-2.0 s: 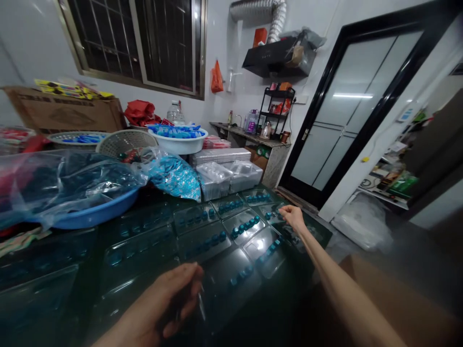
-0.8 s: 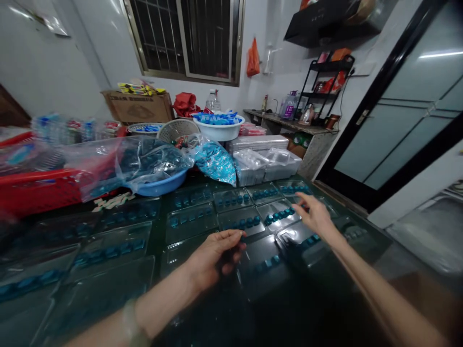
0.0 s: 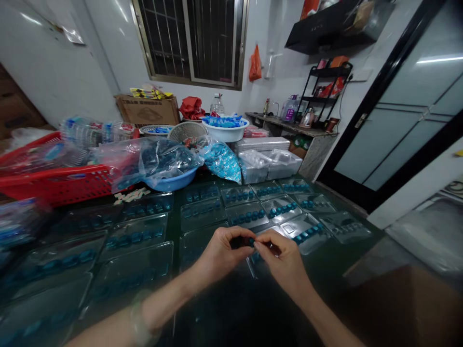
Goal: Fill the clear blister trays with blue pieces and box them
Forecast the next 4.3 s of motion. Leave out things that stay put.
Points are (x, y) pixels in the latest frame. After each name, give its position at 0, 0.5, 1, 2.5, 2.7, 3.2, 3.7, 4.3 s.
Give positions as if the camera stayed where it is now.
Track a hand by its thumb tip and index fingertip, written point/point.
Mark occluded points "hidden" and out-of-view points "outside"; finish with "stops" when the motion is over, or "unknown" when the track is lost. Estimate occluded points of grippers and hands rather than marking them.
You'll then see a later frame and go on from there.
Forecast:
handful of blue pieces: (237, 242) (236, 266) (242, 268) (254, 235) (254, 235) (249, 250) hidden hidden
small blue piece: (254, 242) (257, 248) (264, 253) (313, 200) hidden hidden hidden hidden
left hand: (255, 248)/(259, 241) (256, 245)/(253, 252) (262, 245)/(255, 254) (266, 220)/(270, 224) (258, 214)/(266, 222) (254, 218)/(267, 235) (259, 234)/(263, 235) (270, 239)/(265, 237)
right hand: (260, 244)/(256, 247) (261, 246)/(261, 252) (272, 249)/(272, 255) (315, 198)/(316, 197) (314, 198)/(314, 191) (264, 244)/(251, 237) (262, 244)/(262, 241) (268, 242)/(270, 243)

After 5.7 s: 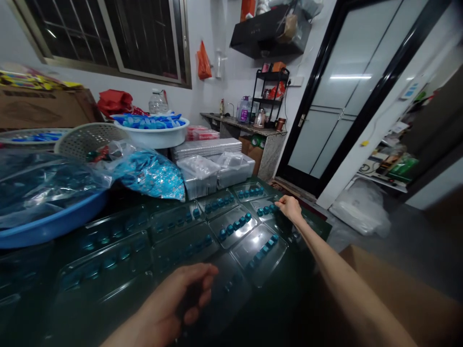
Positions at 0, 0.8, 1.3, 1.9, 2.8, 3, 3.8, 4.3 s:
handful of blue pieces: (191, 297) (182, 278) (150, 309) outside hidden hidden hidden hidden
small blue piece: hidden hidden hidden (170, 311) outside outside outside outside
left hand: (211, 263)/(217, 270) (195, 256)/(202, 248) (167, 283)/(178, 260) (164, 310)/(175, 301) outside outside outside outside
right hand: (277, 203)/(280, 204) (256, 219)/(255, 213) (181, 296)/(179, 291) (182, 302)/(178, 308) outside outside outside outside

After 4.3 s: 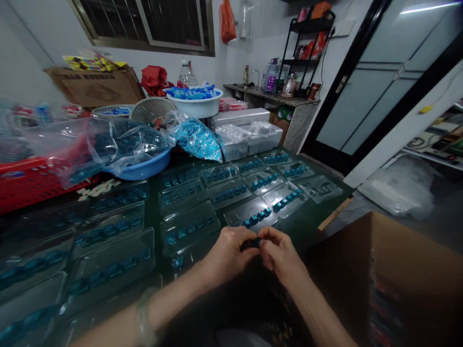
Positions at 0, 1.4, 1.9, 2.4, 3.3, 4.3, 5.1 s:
small blue piece: (257, 242) (294, 199) (308, 163) (305, 167) hidden hidden hidden
small blue piece: hidden hidden hidden hidden hidden (236, 202) (226, 218)
left hand: (258, 248)/(266, 248) (272, 209)/(273, 211) (247, 195)/(249, 198) (250, 198)/(250, 201) (248, 197)/(248, 200) (228, 179)/(233, 178) (223, 214)/(228, 213)
right hand: (260, 242)/(259, 240) (298, 199)/(295, 195) (308, 162)/(309, 161) (304, 165)/(305, 164) (301, 164)/(302, 162) (236, 212)/(236, 200) (232, 219)/(229, 214)

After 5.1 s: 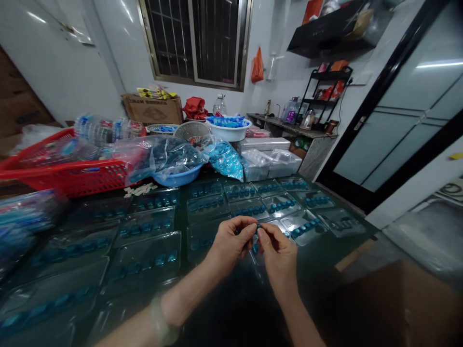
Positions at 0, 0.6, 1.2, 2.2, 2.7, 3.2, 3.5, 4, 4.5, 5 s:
handful of blue pieces: hidden hidden hidden hidden hidden hidden (300, 252) (271, 233) (268, 232) (262, 226)
small blue piece: (257, 229) (259, 230) (274, 239) hidden hidden hidden (330, 240) (333, 220) (328, 220) hidden
left hand: (257, 224)/(258, 225) (261, 227)/(260, 228) (278, 243)/(272, 246) (289, 251)/(277, 257) (284, 249)/(273, 259) (309, 243)/(308, 255) (314, 239)/(315, 249) (284, 224)/(284, 231) (282, 224)/(281, 231) (276, 217)/(275, 223)
right hand: (262, 231)/(259, 226) (263, 235)/(261, 236) (275, 244)/(274, 246) (283, 252)/(280, 256) (287, 253)/(284, 256) (311, 258)/(308, 246) (333, 240)/(331, 237) (336, 218)/(332, 215) (329, 219)/(329, 221) (327, 199)/(328, 200)

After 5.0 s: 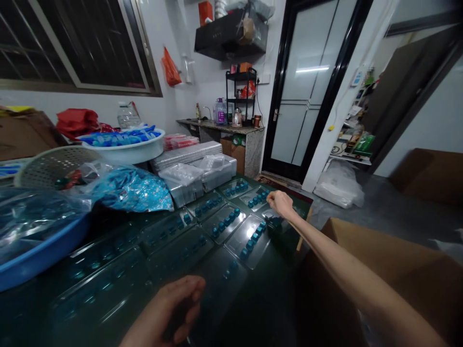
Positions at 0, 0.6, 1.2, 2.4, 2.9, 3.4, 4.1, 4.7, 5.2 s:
handful of blue pieces: (179, 314) (179, 300) (182, 296) hidden hidden hidden hidden hidden hidden
left hand: (203, 278)/(204, 288) (200, 268)/(201, 279) (204, 265)/(205, 271) unknown
right hand: (268, 200)/(269, 200) (258, 200)/(260, 199) (259, 196)/(260, 195) unknown

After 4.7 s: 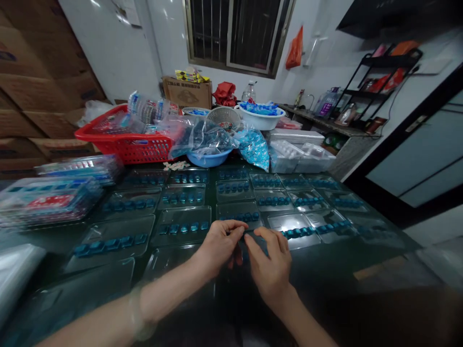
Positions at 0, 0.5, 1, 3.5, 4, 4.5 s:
small blue piece: (246, 231) (253, 235) (254, 236) (362, 224) (363, 223) hidden
left hand: (249, 228)/(251, 228) (253, 232)/(260, 230) (255, 239)/(253, 238) unknown
right hand: (253, 243)/(245, 239) (256, 239)/(254, 239) (257, 238)/(257, 236) (371, 224)/(368, 221) (369, 223)/(371, 225) (367, 217)/(362, 213)

